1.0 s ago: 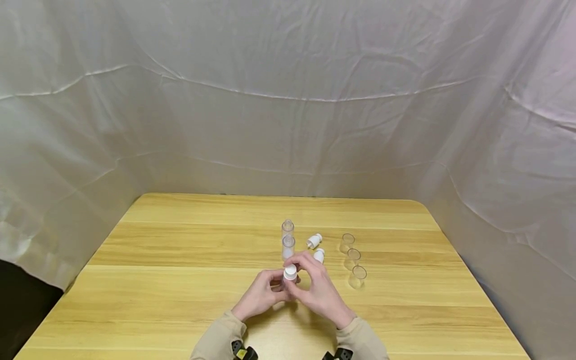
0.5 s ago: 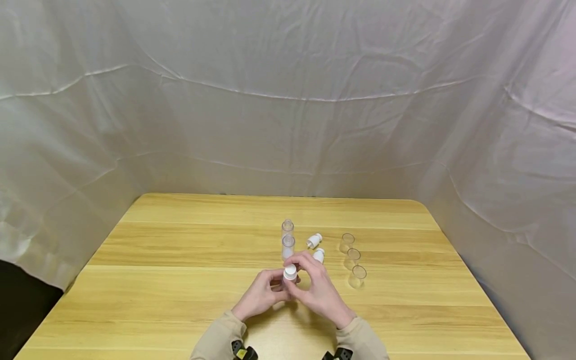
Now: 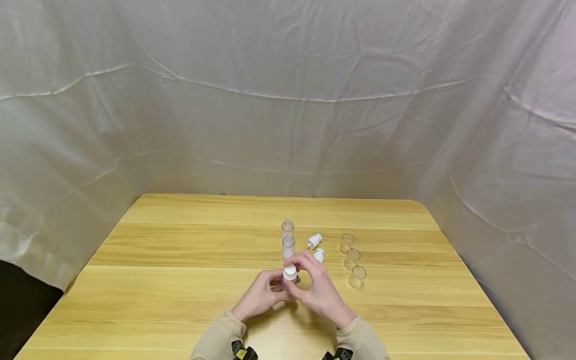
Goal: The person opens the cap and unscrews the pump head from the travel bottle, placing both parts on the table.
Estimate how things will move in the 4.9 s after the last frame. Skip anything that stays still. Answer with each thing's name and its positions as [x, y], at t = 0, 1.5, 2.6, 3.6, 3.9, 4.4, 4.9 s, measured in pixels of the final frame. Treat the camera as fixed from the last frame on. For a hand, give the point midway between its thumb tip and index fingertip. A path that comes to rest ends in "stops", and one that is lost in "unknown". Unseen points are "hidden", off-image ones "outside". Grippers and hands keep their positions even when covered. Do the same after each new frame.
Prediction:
white pump head: [290, 273] [290, 273] [290, 273] [291, 272] [292, 269] [306, 263] [315, 272]
right hand: [287, 275] [286, 276] [285, 277] [287, 275] [290, 271] [306, 261] [315, 271]

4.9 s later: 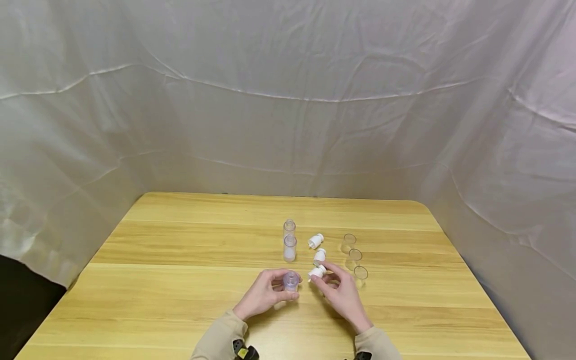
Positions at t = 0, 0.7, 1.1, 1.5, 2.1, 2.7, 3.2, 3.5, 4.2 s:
clear travel bottle body: [291, 282] [290, 282] [290, 281] [290, 282] [291, 282] [290, 282] [290, 274] [289, 267] [289, 263]
left hand: [301, 287] [301, 287] [301, 287] [301, 287] [301, 286] [301, 286] [301, 276] [300, 269] [300, 265]

